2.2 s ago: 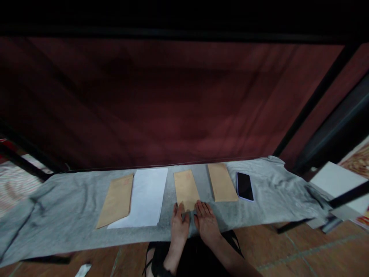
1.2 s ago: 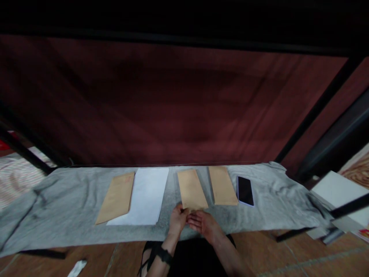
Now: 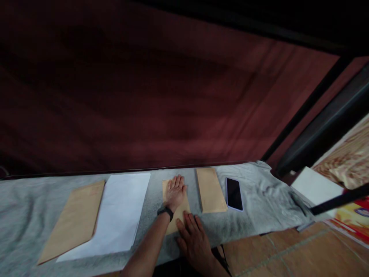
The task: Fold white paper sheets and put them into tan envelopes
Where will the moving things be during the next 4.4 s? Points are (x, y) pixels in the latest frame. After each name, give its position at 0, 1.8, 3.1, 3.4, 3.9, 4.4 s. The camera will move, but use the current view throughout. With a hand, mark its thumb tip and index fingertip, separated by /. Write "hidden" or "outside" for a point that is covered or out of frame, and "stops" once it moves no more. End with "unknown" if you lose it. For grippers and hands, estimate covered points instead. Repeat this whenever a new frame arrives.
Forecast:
tan envelope: (176, 205) (180, 201) (214, 191) stops
left hand: (184, 187)/(184, 178) (173, 229)/(168, 217) (174, 233)/(175, 226) (141, 234)/(130, 224) (123, 247)/(125, 239) (106, 245)/(112, 243)
right hand: (179, 239)/(177, 222) (190, 218)/(194, 210) (223, 208)/(228, 199) (210, 218)/(208, 207) (197, 231)/(191, 223) (197, 231)/(191, 223)

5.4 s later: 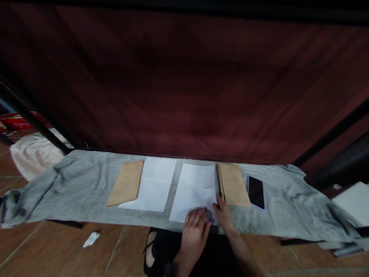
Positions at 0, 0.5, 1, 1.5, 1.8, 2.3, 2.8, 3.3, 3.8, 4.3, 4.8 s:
left hand: (207, 224)/(209, 213) (193, 217)/(193, 206) (193, 212)/(194, 200) (193, 196)/(188, 186) (184, 197)/(180, 185) (184, 197)/(182, 185) (184, 197)/(182, 184) (187, 194)/(185, 183) (190, 173)/(189, 165) (190, 206)/(190, 194) (187, 213)/(183, 198)
right hand: (212, 204)/(211, 197) (213, 202)/(212, 190) (200, 206)/(199, 195) (200, 206)/(200, 194) (201, 202)/(203, 192) (188, 182)/(189, 175) (199, 173)/(203, 167) (193, 193)/(192, 182) (192, 192)/(192, 182) (192, 193)/(192, 183) (202, 210)/(202, 197)

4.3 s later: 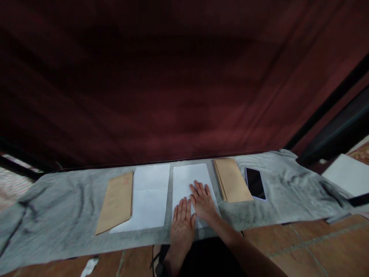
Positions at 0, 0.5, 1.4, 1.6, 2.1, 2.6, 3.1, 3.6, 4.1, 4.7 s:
white paper sheet: (193, 194) (193, 194) (193, 194) (194, 195) (194, 210) (193, 195) (192, 192) stops
left hand: (191, 213)/(190, 199) (189, 222)/(183, 207) (184, 232)/(187, 217) (180, 231)/(187, 219) (171, 243)/(176, 228) (175, 205)/(175, 201) (175, 199)/(172, 188) (175, 199)/(174, 187) (191, 190)/(188, 181) (187, 192)/(184, 181)
right hand: (192, 197)/(190, 186) (205, 214)/(203, 200) (214, 230)/(207, 214) (214, 230)/(206, 216) (223, 225)/(214, 223) (216, 194)/(213, 193) (213, 194)/(211, 181) (193, 197)/(193, 186) (199, 194)/(197, 184) (193, 186)/(194, 178)

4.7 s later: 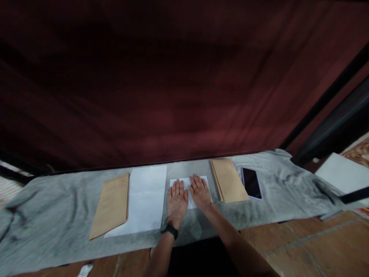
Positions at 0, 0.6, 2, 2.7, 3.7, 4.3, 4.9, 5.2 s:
white paper sheet: (189, 193) (190, 193) (189, 192) (187, 198) (191, 206) (192, 204) (192, 205) (193, 202)
left hand: (184, 193)/(181, 182) (184, 193)/(181, 182) (172, 202)/(170, 194) (175, 214)/(172, 216) (190, 229)/(185, 235) (211, 202)/(210, 193) (186, 200)/(187, 192) (171, 232)/(181, 217)
right hand: (190, 187)/(191, 179) (196, 195)/(196, 184) (196, 197)/(195, 186) (200, 204)/(200, 191) (212, 226)/(195, 216) (210, 228)/(197, 219) (210, 227)/(197, 216) (209, 223)/(199, 216)

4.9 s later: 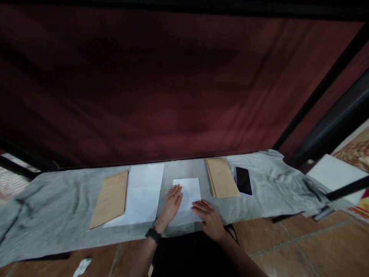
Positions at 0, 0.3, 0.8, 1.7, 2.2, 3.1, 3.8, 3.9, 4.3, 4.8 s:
white paper sheet: (186, 200) (186, 197) (185, 199) (186, 195) (185, 193) (180, 189) (184, 195) stops
left hand: (180, 196)/(182, 188) (165, 224)/(175, 210) (171, 213)/(176, 209) (173, 209)/(174, 208) (173, 205)/(173, 206) (172, 197)/(172, 195) (174, 182)/(179, 179) (175, 181)/(181, 176) (186, 203)/(186, 191) (183, 205)/(183, 192)
right hand: (202, 220)/(190, 210) (201, 216)/(191, 210) (203, 212)/(196, 204) (201, 203)/(197, 202) (200, 200)/(198, 199) (198, 191)/(196, 192) (196, 206)/(196, 207) (194, 207)/(194, 209) (189, 199)/(186, 192) (188, 201)/(187, 190)

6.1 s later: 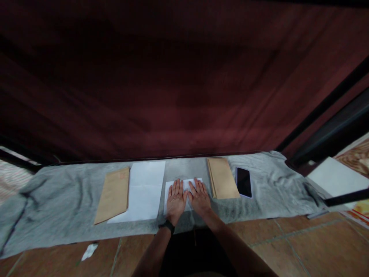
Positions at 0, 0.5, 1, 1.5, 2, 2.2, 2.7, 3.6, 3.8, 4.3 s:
left hand: (185, 192)/(183, 182) (179, 209)/(178, 196) (182, 204)/(175, 193) (184, 201)/(179, 189) (179, 209)/(176, 196) (177, 212)/(172, 199) (192, 198)/(188, 187) (183, 219)/(181, 204) (187, 221)/(186, 206) (189, 221)/(187, 205)
right hand: (189, 193)/(190, 183) (188, 192)/(189, 183) (192, 197)/(193, 186) (191, 197)/(193, 186) (186, 211)/(186, 198) (194, 212)/(194, 198) (196, 214)/(198, 199) (198, 216)/(198, 200) (202, 218)/(202, 203) unknown

